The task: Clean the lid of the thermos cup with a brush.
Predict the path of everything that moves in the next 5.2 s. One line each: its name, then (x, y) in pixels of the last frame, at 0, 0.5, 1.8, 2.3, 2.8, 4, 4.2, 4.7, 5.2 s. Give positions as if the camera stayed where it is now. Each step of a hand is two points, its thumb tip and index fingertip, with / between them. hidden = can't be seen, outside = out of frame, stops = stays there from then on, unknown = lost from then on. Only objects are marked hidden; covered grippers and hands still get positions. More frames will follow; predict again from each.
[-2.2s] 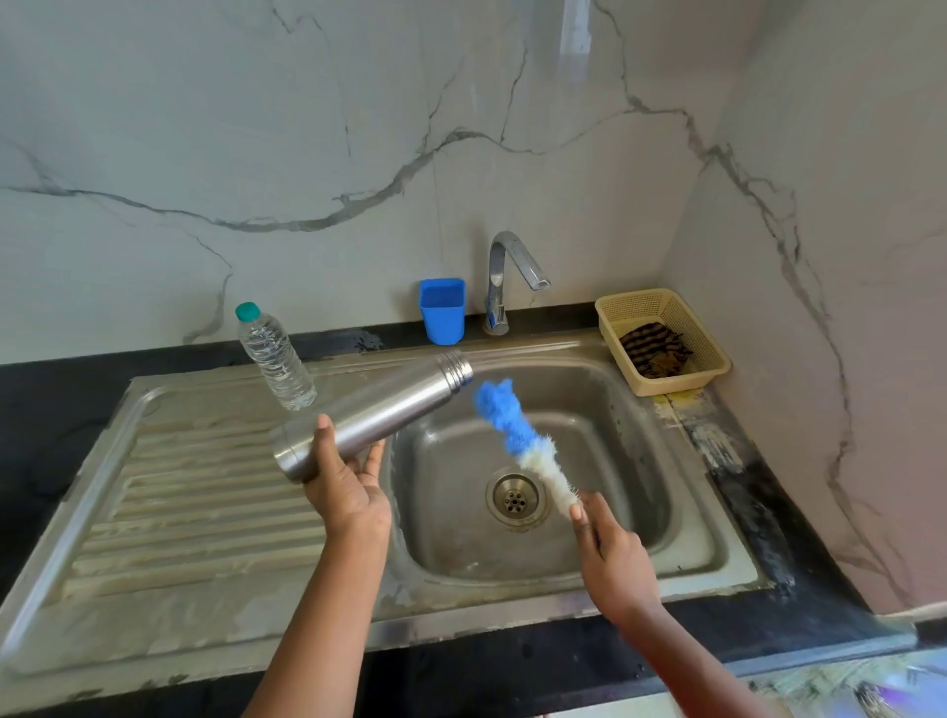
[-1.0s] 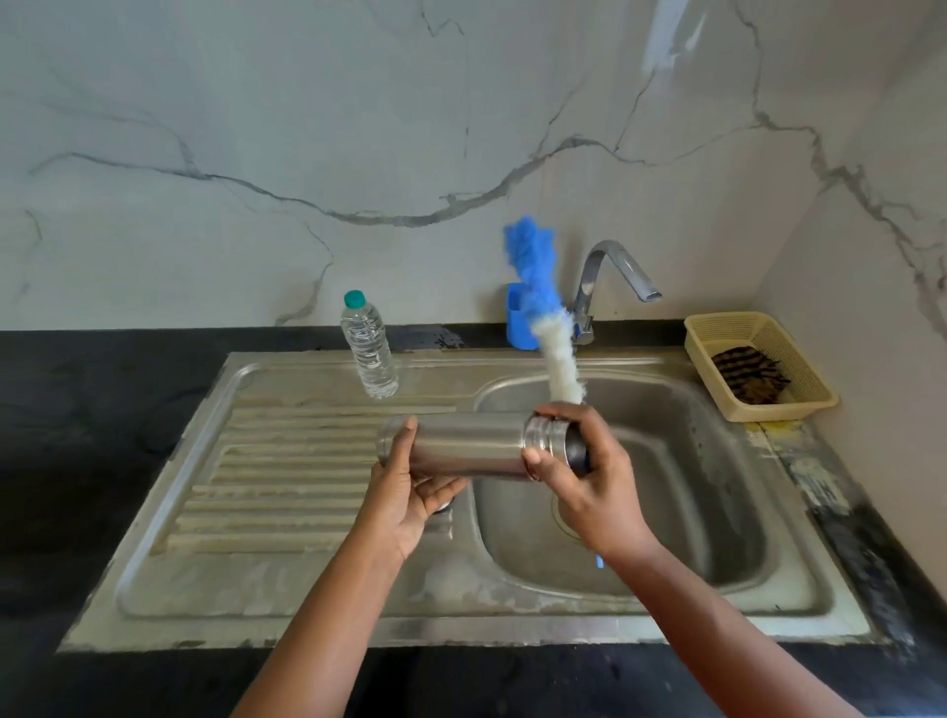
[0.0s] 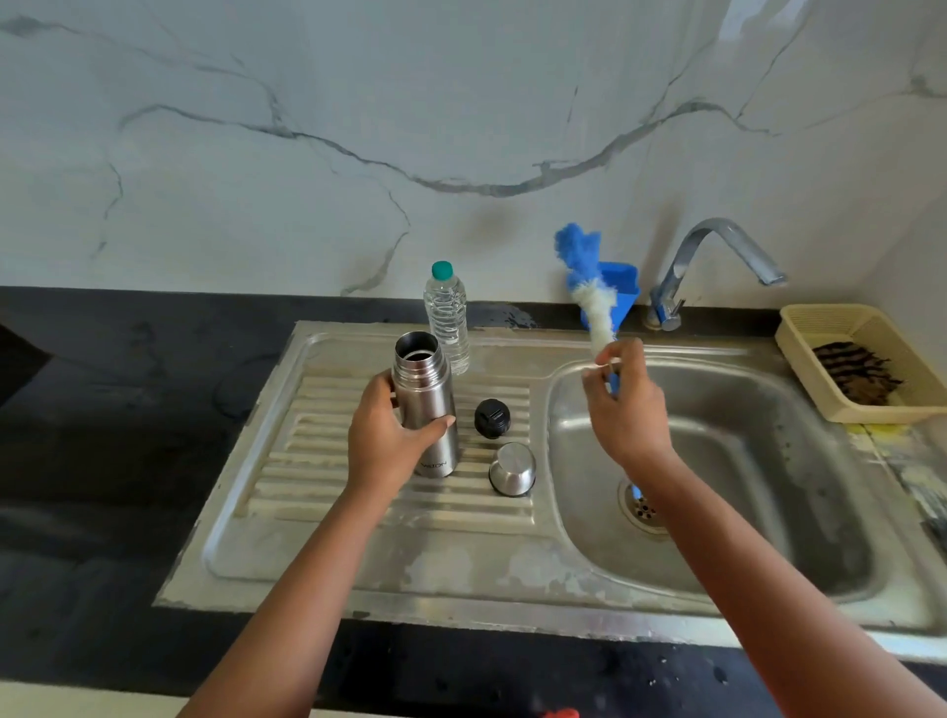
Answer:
blue and white bottle brush: (602, 338) (632, 382) (695, 323) (683, 294) (740, 382) (748, 479) (749, 480) (750, 487) (751, 496)
black thermos stopper: (493, 417) (493, 417) (583, 360) (595, 371) (602, 395) (631, 397) (631, 395) (644, 392) (626, 389)
left hand: (451, 417)/(408, 379) (453, 424)/(386, 367) (582, 346)/(558, 339) (582, 358)/(575, 363) (596, 389)/(583, 390) (619, 400)/(622, 383) (621, 400)/(621, 380) (661, 391)/(617, 377) (616, 404)/(617, 385)
right hand: (594, 367)/(602, 364) (620, 415)/(634, 414) (715, 360)/(714, 330) (716, 331)/(700, 297) (776, 431)/(753, 392) (797, 537)/(780, 510) (795, 538)/(783, 510) (807, 545)/(784, 512) (811, 558)/(785, 517)

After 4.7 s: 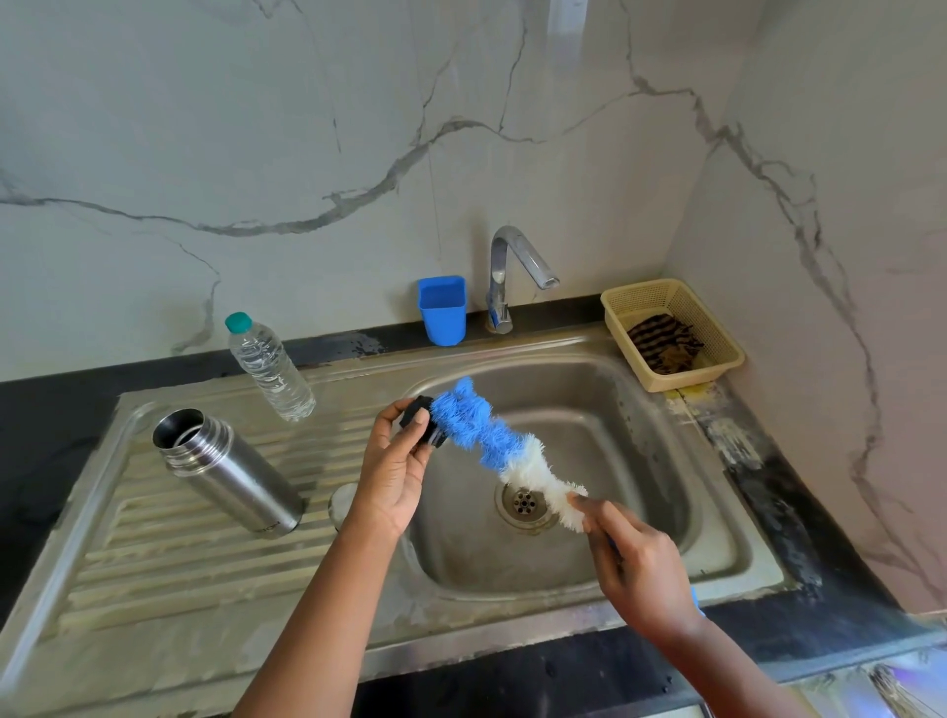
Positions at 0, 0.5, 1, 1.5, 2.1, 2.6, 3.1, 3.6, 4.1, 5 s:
blue and white bottle brush: (547, 484) (547, 493) (543, 502) (551, 498) (552, 498) (551, 490) (566, 488) (567, 486) (556, 508) (556, 503)
black thermos stopper: (423, 419) (420, 415) (408, 430) (420, 425) (425, 424) (425, 426) (436, 418) (444, 409) stops
left hand: (430, 418)/(416, 403) (419, 429)/(417, 411) (415, 421)/(399, 414) (401, 420)/(411, 409) (416, 423)/(406, 413) (418, 406)/(417, 410) (423, 409)/(413, 412) (424, 404)/(436, 399) (427, 421)/(432, 423) (424, 415)/(436, 415)
right hand: (598, 527)/(573, 503) (601, 540)/(571, 508) (596, 554)/(566, 522) (602, 547)/(574, 517) (599, 551)/(574, 519) (600, 537)/(574, 508) (613, 534)/(591, 505) (608, 536)/(590, 509) (590, 560)/(576, 538) (587, 555)/(575, 529)

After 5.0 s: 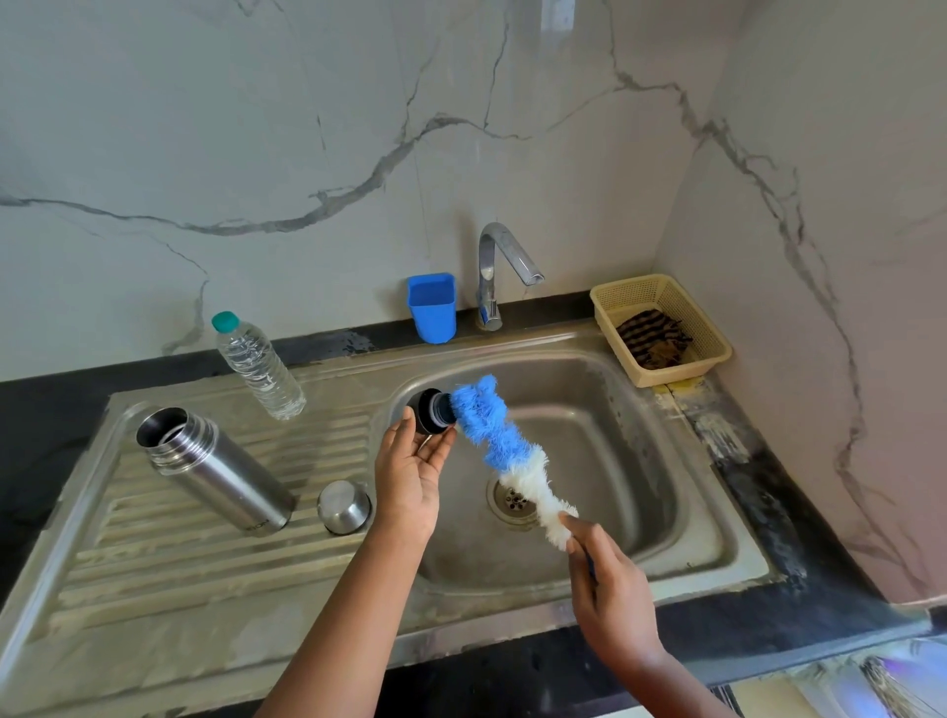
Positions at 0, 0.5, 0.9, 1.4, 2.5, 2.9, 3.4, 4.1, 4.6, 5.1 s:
blue and white bottle brush: (542, 497) (540, 502) (542, 497) (540, 492) (481, 309) (522, 410) (538, 476) (535, 498) (531, 508) (555, 498)
black thermos stopper: (431, 410) (425, 408) (424, 405) (433, 406) (426, 446) (420, 442) (425, 435) (439, 426) (449, 418) (427, 418)
left hand: (411, 411)/(423, 412) (405, 409)/(420, 407) (403, 407)/(418, 406) (419, 408)/(429, 409) (420, 441)/(424, 443) (412, 431)/(411, 439) (416, 428)/(407, 420) (429, 438)/(431, 411) (423, 433)/(430, 410) (406, 418)/(429, 411)
right hand: (572, 549)/(560, 523) (569, 555)/(556, 526) (572, 551)/(559, 518) (575, 541)/(558, 509) (515, 350)/(496, 310) (561, 454)/(542, 425) (582, 512)/(561, 497) (585, 535)/(559, 513) (579, 546)/(552, 522) (598, 546)/(574, 520)

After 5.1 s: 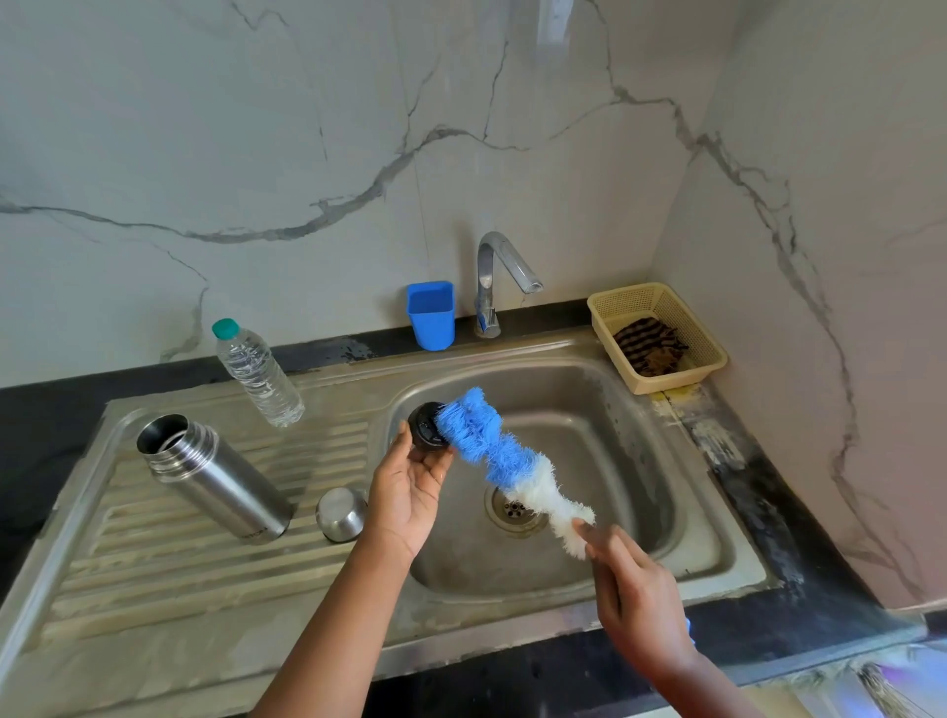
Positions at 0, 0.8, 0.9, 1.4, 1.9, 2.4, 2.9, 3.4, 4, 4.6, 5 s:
blue and white bottle brush: (555, 505) (560, 501) (559, 493) (558, 498) (562, 498) (557, 520) (573, 519) (560, 535) (600, 502) (571, 505) (587, 504)
black thermos stopper: (428, 425) (431, 427) (435, 431) (439, 438) (446, 424) (440, 432) (453, 424) (453, 413) (466, 428) (462, 421) (460, 416)
left hand: (407, 425)/(429, 417) (439, 437)/(440, 407) (441, 435)/(442, 408) (427, 434)/(440, 415) (461, 434)/(439, 397) (459, 430)/(449, 412) (452, 433)/(444, 413) (440, 424)/(463, 414) (480, 448)/(454, 402) (491, 470)/(474, 396) (479, 439)/(440, 388)
right hand: (598, 552)/(574, 526) (606, 543)/(579, 517) (609, 535)/(580, 509) (598, 542)/(578, 520) (595, 549)/(582, 525) (595, 574)/(576, 540) (604, 577)/(591, 545) (601, 586)/(583, 557) (628, 553)/(616, 528) (625, 551)/(597, 523) (621, 558)/(605, 526)

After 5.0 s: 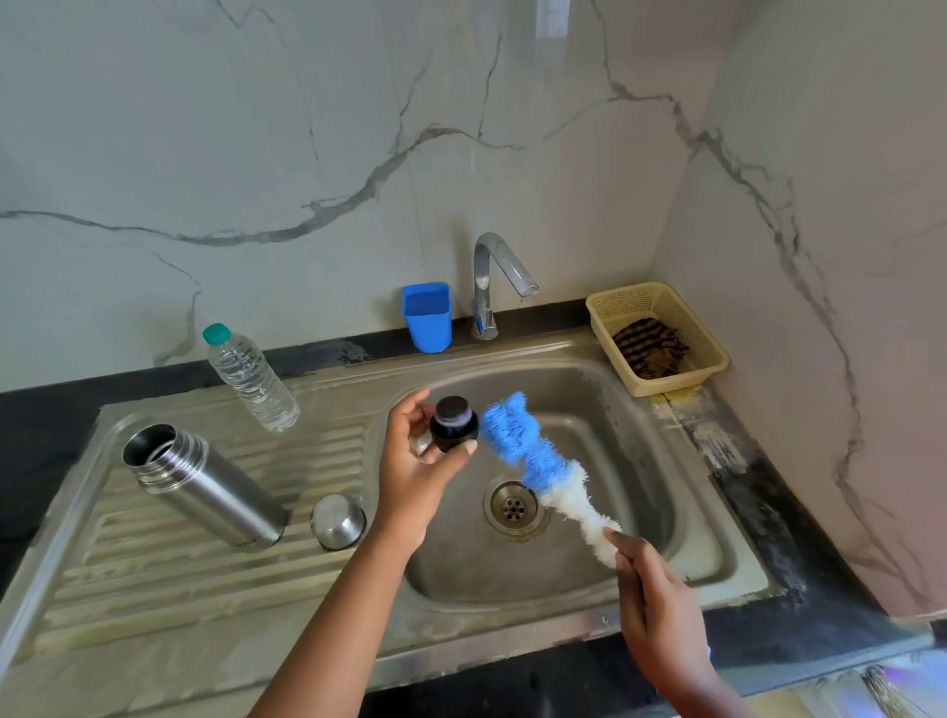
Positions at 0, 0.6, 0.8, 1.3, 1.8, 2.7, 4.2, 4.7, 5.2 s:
blue and white bottle brush: (584, 512) (568, 520) (583, 515) (569, 513) (564, 515) (540, 504) (573, 527) (570, 534) (510, 520)
black thermos stopper: (454, 423) (449, 428) (466, 435) (451, 491) (332, 449) (362, 420) (331, 454) (328, 451) (406, 453)
left hand: (473, 447)/(433, 395) (453, 432)/(453, 417) (483, 446)/(458, 421) (459, 510)/(453, 467) (325, 459)/(321, 438) (398, 453)/(385, 407) (353, 475)/(316, 433) (340, 461)/(316, 432) (408, 424)/(422, 432)
right hand: (619, 569)/(602, 536) (600, 582)/(583, 546) (613, 575)/(599, 546) (598, 563)/(596, 565) (597, 572)/(586, 556) (577, 555)/(561, 532) (607, 590)/(594, 563) (604, 597)/(590, 572) (550, 567)/(532, 551)

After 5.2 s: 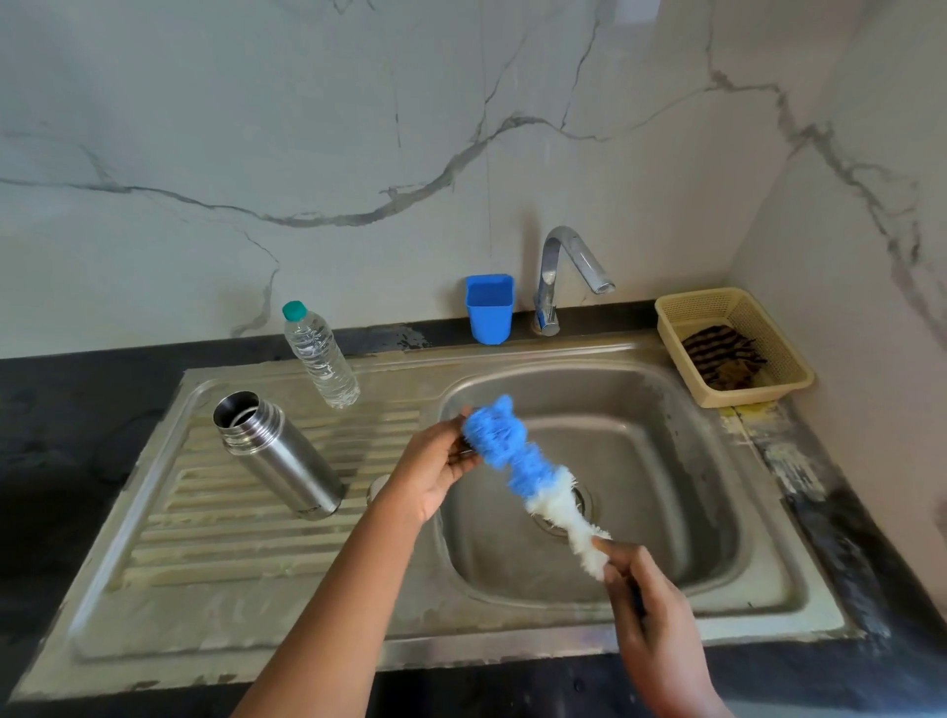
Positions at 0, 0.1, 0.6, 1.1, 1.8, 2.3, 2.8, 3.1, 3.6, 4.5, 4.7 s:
blue and white bottle brush: (570, 520) (591, 507) (617, 516) (617, 533) (614, 542) (600, 523) (539, 315) (517, 304) (586, 396) (590, 510) (583, 498)
black thermos stopper: (466, 441) (485, 423) (424, 418) (384, 426) (382, 432) stops
steel thermos cup lid: (379, 489) (379, 489) (379, 489) (379, 489) (379, 489) (397, 501) (457, 422) (458, 426) (477, 432) (513, 451) (494, 447)
left hand: (470, 413)/(483, 422) (470, 407)/(481, 416) (444, 424)/(418, 400) (401, 443)/(380, 413) (406, 444)/(369, 412) (421, 512)/(382, 470) (475, 411)/(465, 431) (467, 426)/(474, 446) (462, 422)/(468, 438) (483, 423)/(490, 431) (468, 414)/(476, 428)
right hand: (609, 572)/(593, 553) (622, 570)/(609, 548) (644, 581)/(633, 557) (650, 605)/(635, 573) (649, 610)/(633, 578) (635, 586)/(620, 558) (565, 354)/(552, 315) (545, 336)/(529, 300) (625, 445)/(603, 403) (638, 561)/(620, 537) (618, 557)/(600, 527)

